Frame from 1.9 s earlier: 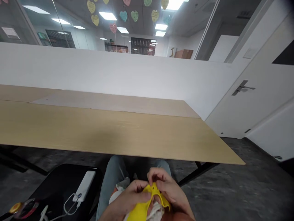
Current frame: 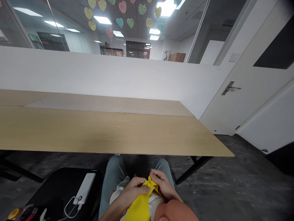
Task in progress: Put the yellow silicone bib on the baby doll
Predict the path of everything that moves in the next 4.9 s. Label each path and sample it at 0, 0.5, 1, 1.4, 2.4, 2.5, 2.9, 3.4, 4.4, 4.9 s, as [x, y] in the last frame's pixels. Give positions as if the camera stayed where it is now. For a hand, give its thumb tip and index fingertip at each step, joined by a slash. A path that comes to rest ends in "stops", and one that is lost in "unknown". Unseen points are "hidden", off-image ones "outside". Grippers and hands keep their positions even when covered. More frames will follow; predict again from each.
yellow silicone bib: [140, 206] [143, 199] [135, 220] [135, 220] outside outside outside [135, 198] [144, 142] [145, 139]
baby doll in white onesie: [161, 207] [160, 204] [159, 218] [159, 217] [154, 209] [154, 209] [145, 206] [134, 166] [145, 135] [145, 133]
left hand: [152, 189]/[150, 190] [151, 183]/[150, 186] [149, 189]/[152, 186] [147, 190]/[152, 184] outside/[148, 197] outside/[149, 194] [135, 194]/[140, 184] unknown

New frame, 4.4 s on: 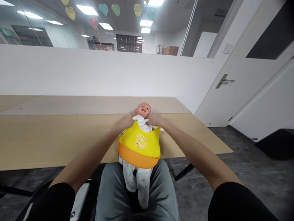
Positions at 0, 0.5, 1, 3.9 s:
yellow silicone bib: [140, 146] [141, 142] [142, 137] [136, 138]
baby doll in white onesie: [141, 138] [140, 135] hidden [137, 131]
right hand: [144, 121]/[148, 121] [144, 124]/[145, 123] [148, 103]/[148, 106] [156, 96]/[157, 99]

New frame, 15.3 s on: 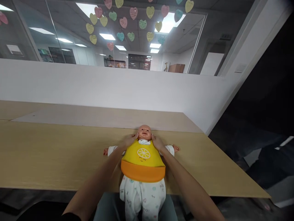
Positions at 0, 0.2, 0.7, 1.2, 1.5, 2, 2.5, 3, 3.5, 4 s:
yellow silicone bib: [143, 161] [143, 170] outside outside outside outside outside outside outside outside
baby doll in white onesie: [144, 161] [143, 166] outside outside outside outside outside outside outside outside
left hand: [142, 134]/[141, 141] [141, 136]/[140, 139] outside/[129, 190] outside outside outside outside outside outside outside
right hand: [151, 135]/[150, 142] [153, 136]/[151, 141] [179, 218]/[171, 199] outside outside outside outside outside outside outside

